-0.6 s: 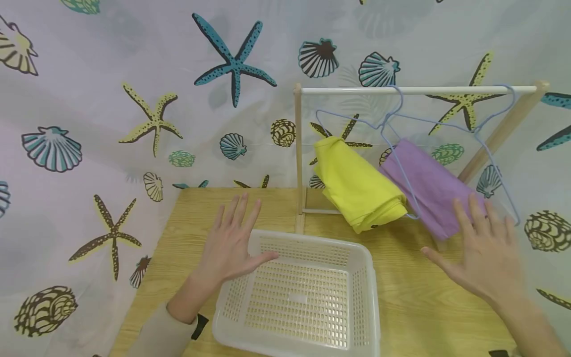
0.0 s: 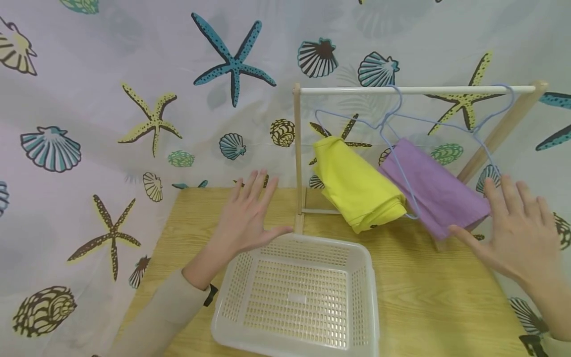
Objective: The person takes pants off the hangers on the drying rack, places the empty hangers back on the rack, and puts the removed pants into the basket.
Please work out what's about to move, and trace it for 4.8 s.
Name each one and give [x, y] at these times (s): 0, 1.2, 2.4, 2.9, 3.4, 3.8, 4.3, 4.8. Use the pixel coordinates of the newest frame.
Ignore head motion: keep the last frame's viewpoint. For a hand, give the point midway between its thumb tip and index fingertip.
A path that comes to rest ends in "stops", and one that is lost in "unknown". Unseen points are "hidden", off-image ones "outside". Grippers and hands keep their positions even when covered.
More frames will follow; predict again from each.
wooden drying rack: [401, 149] [401, 149] [401, 149] [402, 148] [400, 149] [392, 150] [384, 150] [375, 150]
left hand: [286, 202] [299, 166] [300, 151] [298, 150] [297, 149] [291, 151] [285, 151] [278, 153]
right hand: [462, 206] [500, 154] [497, 147] [499, 147] [497, 146] [488, 145] [477, 144] [468, 142]

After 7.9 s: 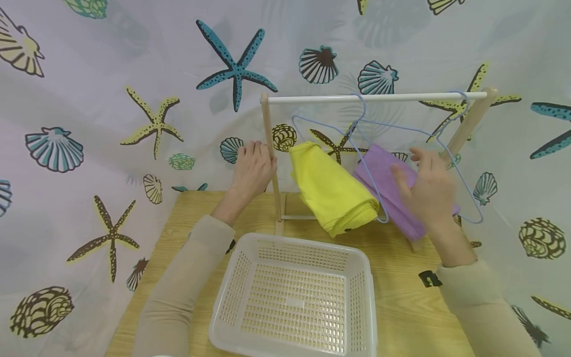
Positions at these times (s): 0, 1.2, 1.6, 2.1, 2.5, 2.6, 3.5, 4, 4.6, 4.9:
blue wire hanger: [346, 154] [346, 154] [346, 154] [346, 156] [345, 160] [345, 160] [342, 160] [344, 160] [350, 157] [352, 165]
folded yellow pants: [332, 190] [332, 190] [332, 190] [330, 194] [332, 198] [332, 198] [329, 200] [332, 201] [336, 200] [339, 208]
right hand: [399, 158] [362, 170] [363, 173] [364, 173] [365, 172] [365, 172] [363, 171] [365, 170] [374, 169] [377, 174]

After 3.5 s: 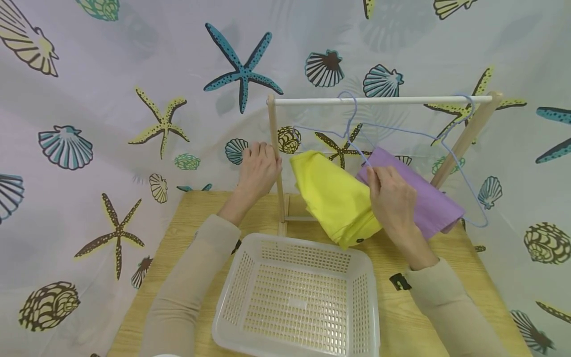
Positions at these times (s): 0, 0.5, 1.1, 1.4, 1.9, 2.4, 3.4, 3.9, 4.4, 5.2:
blue wire hanger: [349, 161] [351, 160] [358, 157] [359, 165] [366, 168] [369, 171] [368, 174] [366, 175] [359, 179] [358, 179]
folded yellow pants: [336, 199] [339, 200] [344, 198] [347, 206] [352, 210] [353, 213] [351, 217] [349, 218] [343, 219] [341, 217]
left hand: [277, 158] [277, 158] [277, 158] [277, 158] [275, 165] [280, 175] [300, 196] [315, 205] [324, 207] [326, 202]
right hand: [367, 173] [370, 172] [379, 171] [382, 176] [389, 182] [392, 188] [390, 198] [386, 199] [380, 202] [377, 203]

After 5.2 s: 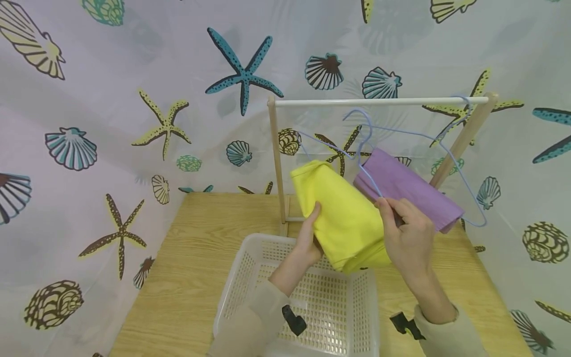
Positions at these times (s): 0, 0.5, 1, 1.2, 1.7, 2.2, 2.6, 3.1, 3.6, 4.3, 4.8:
blue wire hanger: [357, 178] [358, 177] [357, 177] [356, 177] [357, 179] [357, 182] [359, 185] [360, 189] [360, 191] [358, 191] [355, 190]
folded yellow pants: [341, 217] [339, 215] [337, 214] [336, 213] [333, 209] [333, 206] [332, 204] [334, 211] [334, 219] [332, 230] [334, 240]
left hand: [326, 203] [321, 201] [316, 197] [315, 194] [314, 189] [311, 185] [308, 184] [305, 190] [304, 197] [303, 205] [308, 211]
right hand: [376, 202] [379, 203] [376, 205] [376, 205] [382, 210] [388, 213] [390, 213] [390, 213] [395, 213] [394, 209] [394, 207]

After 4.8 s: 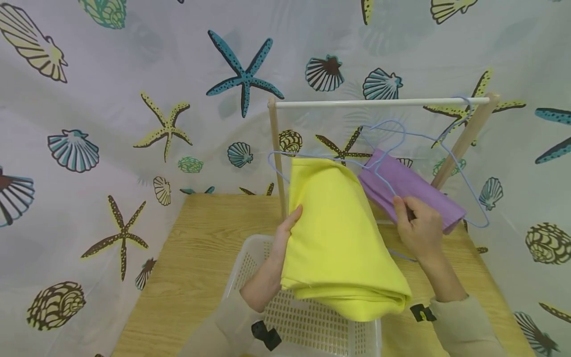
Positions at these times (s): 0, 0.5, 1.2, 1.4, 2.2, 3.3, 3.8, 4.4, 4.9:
blue wire hanger: [356, 191] [356, 196] [381, 186] [385, 182] stops
folded yellow pants: [335, 241] [331, 254] [316, 266] [314, 271] [318, 285] [315, 290] [306, 293] [304, 294] [301, 295]
left hand: [309, 212] [309, 221] [303, 227] [304, 232] [310, 249] [304, 254] [292, 260] [286, 265] [280, 266]
right hand: [395, 208] [393, 211] [412, 213] [415, 212] [415, 215] stops

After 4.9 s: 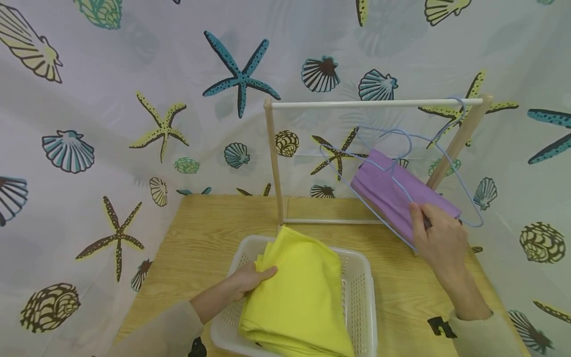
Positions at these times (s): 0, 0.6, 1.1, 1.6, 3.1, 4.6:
left hand: [276, 266] [274, 269] [274, 270] [269, 265] [314, 297] [309, 306]

